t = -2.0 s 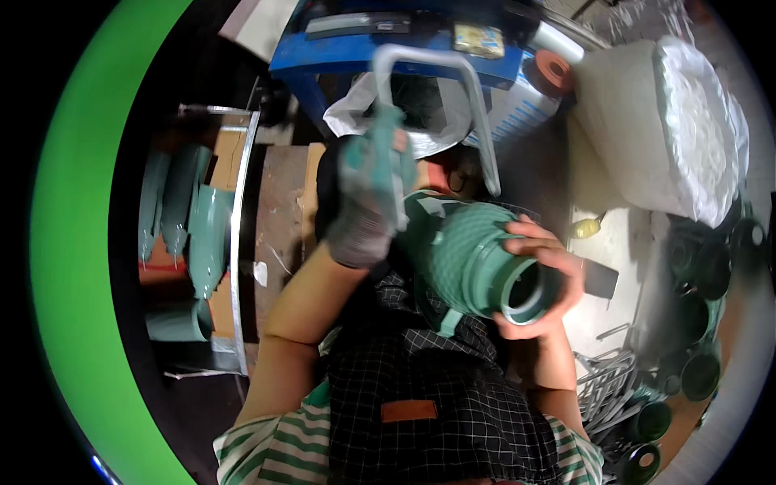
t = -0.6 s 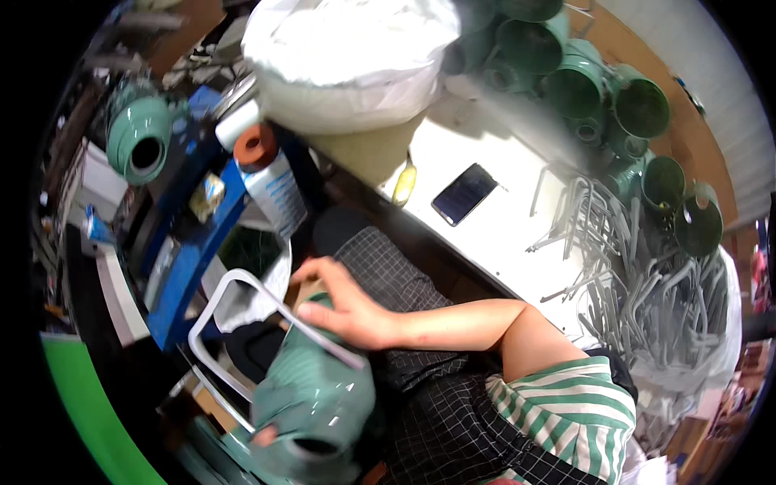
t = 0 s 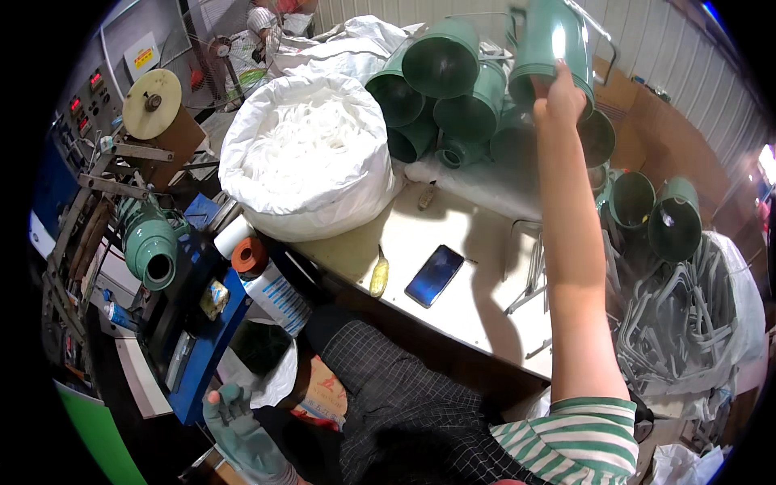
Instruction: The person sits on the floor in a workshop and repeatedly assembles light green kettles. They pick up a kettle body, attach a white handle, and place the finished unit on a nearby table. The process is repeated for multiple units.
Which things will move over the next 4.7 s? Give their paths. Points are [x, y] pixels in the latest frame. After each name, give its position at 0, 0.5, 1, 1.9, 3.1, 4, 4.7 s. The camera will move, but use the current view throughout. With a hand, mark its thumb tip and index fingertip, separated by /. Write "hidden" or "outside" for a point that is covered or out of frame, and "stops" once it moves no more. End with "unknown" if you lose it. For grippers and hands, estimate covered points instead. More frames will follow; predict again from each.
light green kettle body: [552, 55] hidden hidden hidden [541, 99] stops
light green kettle body: outside outside outside [252, 457] [287, 438] [309, 425] [307, 426]
white U-shaped handle: [588, 22] hidden hidden hidden hidden hidden [563, 57]
left hand: [236, 430]/[215, 389] [280, 482]/[279, 483] outside [334, 470]/[323, 469] [329, 439]/[274, 424] [329, 435]/[288, 428] [312, 442]/[296, 434]
right hand: [563, 67]/[561, 68] [454, 201]/[460, 186] [358, 386]/[346, 376] [309, 481]/[260, 445] [314, 435]/[281, 417] [283, 286]/[280, 271] [333, 442]/[310, 427]

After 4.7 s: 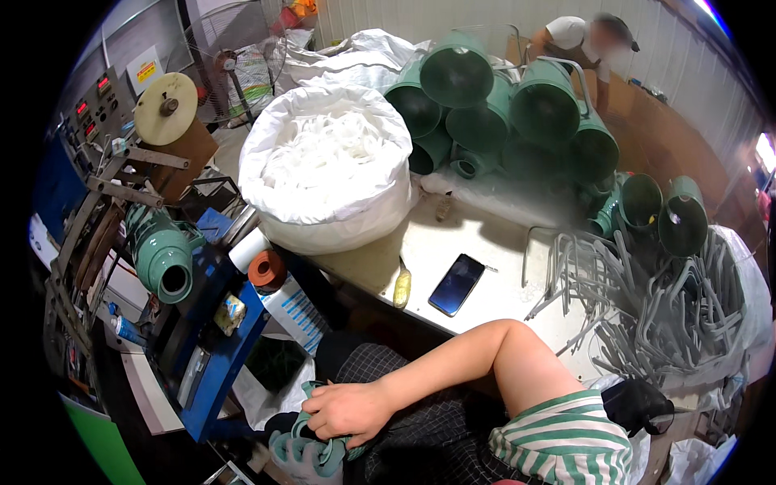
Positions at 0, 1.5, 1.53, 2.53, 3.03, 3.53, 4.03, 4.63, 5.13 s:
light green kettle body: [330, 430] [340, 432] [340, 432] [349, 414] [345, 411] [363, 397] [367, 338] [174, 263] [164, 252]
light green kettle body: [161, 255] [161, 255] [161, 255] [161, 255] [161, 255] [161, 255] [185, 306] [311, 455] [330, 441]
small blue and white sticker: hidden hidden hidden [402, 414] [290, 416] hidden hidden hidden hidden
left hand: [337, 446]/[319, 438] [285, 309]/[275, 303] [286, 305]/[276, 299] [394, 433]/[382, 423] [287, 425]/[293, 424] [298, 398]/[273, 386] [256, 375]/[237, 365] [321, 467]/[309, 474] [339, 470]/[327, 476]
right hand: [357, 446]/[333, 432] [298, 301]/[292, 292] [298, 301]/[292, 292] [450, 412]/[428, 398] [458, 430]/[418, 376] [463, 404]/[430, 364] [476, 365]/[448, 317] [193, 277]/[210, 238] [189, 256]/[196, 264]

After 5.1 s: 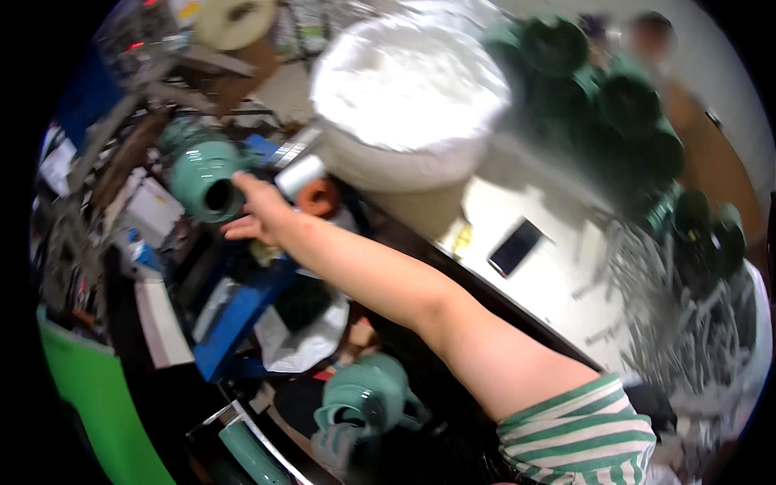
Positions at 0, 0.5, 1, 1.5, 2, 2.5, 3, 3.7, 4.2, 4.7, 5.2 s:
light green kettle body: [366, 395] [398, 389] [395, 391] [376, 396] [421, 381] [420, 401] [408, 423] [396, 431] [501, 28] hidden hidden
white U-shaped handle: hidden [606, 218] [381, 269] [323, 303] [274, 331] [324, 327] [301, 356] [324, 340] [576, 44] hidden hidden
left hand: [367, 428]/[355, 434] [399, 424]/[384, 419] [296, 350]/[263, 327] [248, 390]/[241, 379] [327, 357]/[353, 351] [389, 400]/[376, 371] [325, 441]/[292, 423] [410, 442]/[371, 393] [269, 415]/[231, 368] [318, 458]/[324, 466] [284, 477]/[277, 477]
right hand: [238, 174]/[240, 186] [576, 229]/[594, 220] [452, 287]/[446, 277] [400, 439]/[353, 414] [466, 385]/[435, 313] [474, 430]/[425, 386] [402, 361]/[398, 357] [372, 365]/[371, 358] [580, 68]/[557, 50] [493, 134]/[493, 133] [404, 336]/[402, 334]

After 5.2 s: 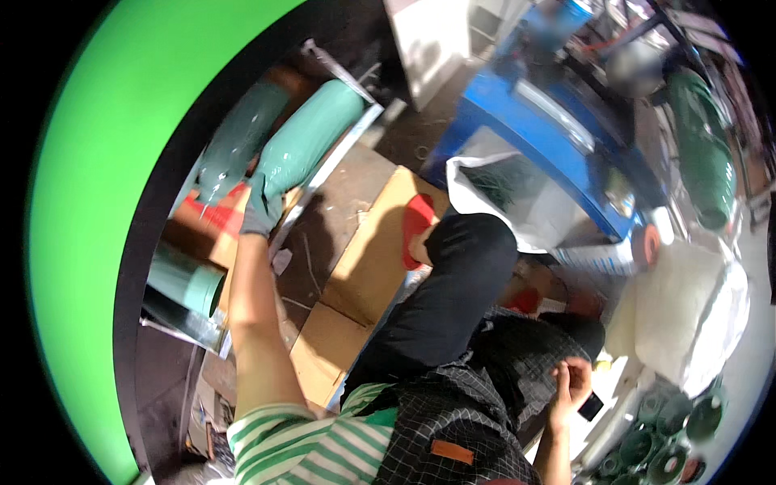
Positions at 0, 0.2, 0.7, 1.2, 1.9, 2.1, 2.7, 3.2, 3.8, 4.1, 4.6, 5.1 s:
light green kettle body: [309, 136] [298, 156] [559, 370] [561, 365] [550, 334] [583, 288] [551, 380] [554, 381] [548, 363] [535, 354] [537, 347] [527, 341]
white plastic ring: hidden hidden hidden hidden hidden hidden hidden [586, 393] [558, 356] [541, 349] hidden hidden
left hand: [277, 186]/[273, 173] [284, 202]/[266, 193] [514, 369]/[550, 356] [518, 398]/[550, 375] [539, 363]/[567, 339] [567, 317]/[603, 282] [535, 398]/[571, 373] [541, 391]/[593, 380] [535, 390]/[567, 371] [531, 384]/[545, 362] [560, 348]/[572, 335] [535, 352]/[553, 336]
right hand: [562, 364]/[565, 363] [553, 364]/[554, 365] [509, 389]/[590, 347] [529, 373]/[568, 343] [523, 338]/[565, 314] [555, 301]/[601, 282] [713, 342]/[713, 344] [608, 388]/[617, 381] [561, 392]/[576, 389] [533, 404]/[556, 384] [530, 388]/[549, 378] [526, 395]/[548, 383]

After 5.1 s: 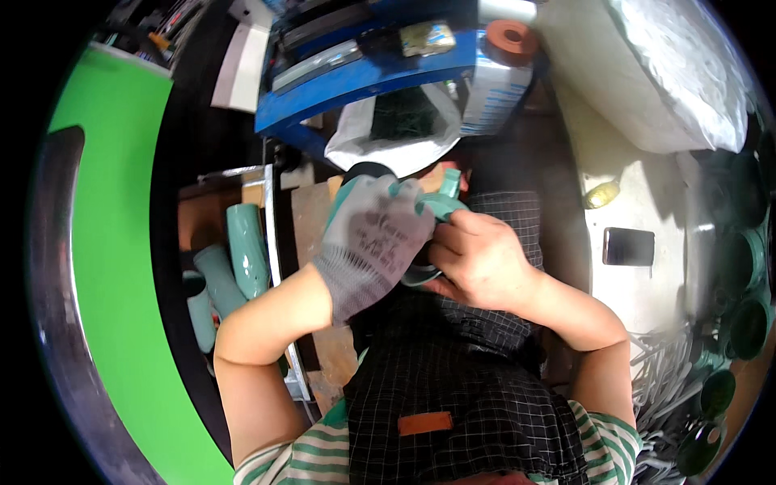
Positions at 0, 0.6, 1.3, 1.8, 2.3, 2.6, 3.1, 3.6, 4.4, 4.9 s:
light green kettle body: outside outside outside outside outside outside outside [356, 263] [440, 261] [458, 268]
light green kettle body: [427, 233] [429, 247] [429, 247] [465, 235] [453, 237] [455, 238] [577, 185] outside outside outside
small blue and white sticker: hidden hidden [411, 171] [403, 196] [396, 193] hidden hidden hidden hidden hidden
left hand: [400, 243]/[405, 215] [506, 96]/[503, 77] [407, 174]/[403, 173] [391, 204]/[395, 191] [387, 199]/[383, 201] [393, 193]/[382, 167] [457, 69]/[447, 36] [378, 279]/[337, 283] [399, 292]/[388, 295] [414, 300]/[413, 299]
right hand: [436, 289]/[441, 263] [516, 97]/[518, 90] [527, 229]/[519, 226] [506, 348]/[553, 271] [494, 343]/[541, 279] [539, 339]/[538, 279] [593, 332]/[618, 258] outside [454, 108]/[472, 72] [679, 321]/[676, 325]

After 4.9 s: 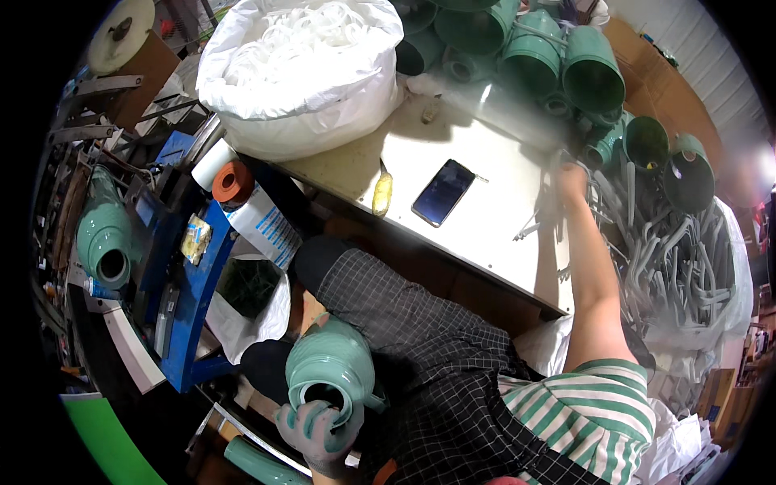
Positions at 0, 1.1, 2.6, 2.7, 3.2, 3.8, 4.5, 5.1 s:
light green kettle body: [330, 370] [275, 419] [296, 354] [288, 323] outside hidden hidden hidden
light green kettle body: outside outside hidden hidden hidden outside [243, 476] [272, 415]
white U-shaped handle: [560, 164] [206, 329] [258, 321] [260, 275] hidden hidden hidden hidden
left hand: [345, 407]/[332, 411] [244, 364]/[262, 350] [194, 455]/[162, 407] [191, 450]/[159, 400] [249, 412]/[233, 400] outside [347, 468]/[300, 455] [347, 390]/[302, 374]
right hand: [556, 166]/[559, 170] [350, 398]/[290, 364] [403, 214]/[375, 224] [440, 181]/[406, 183] [525, 5]/outside [367, 316]/[366, 314] [259, 406]/[221, 337] [321, 394]/[287, 360]

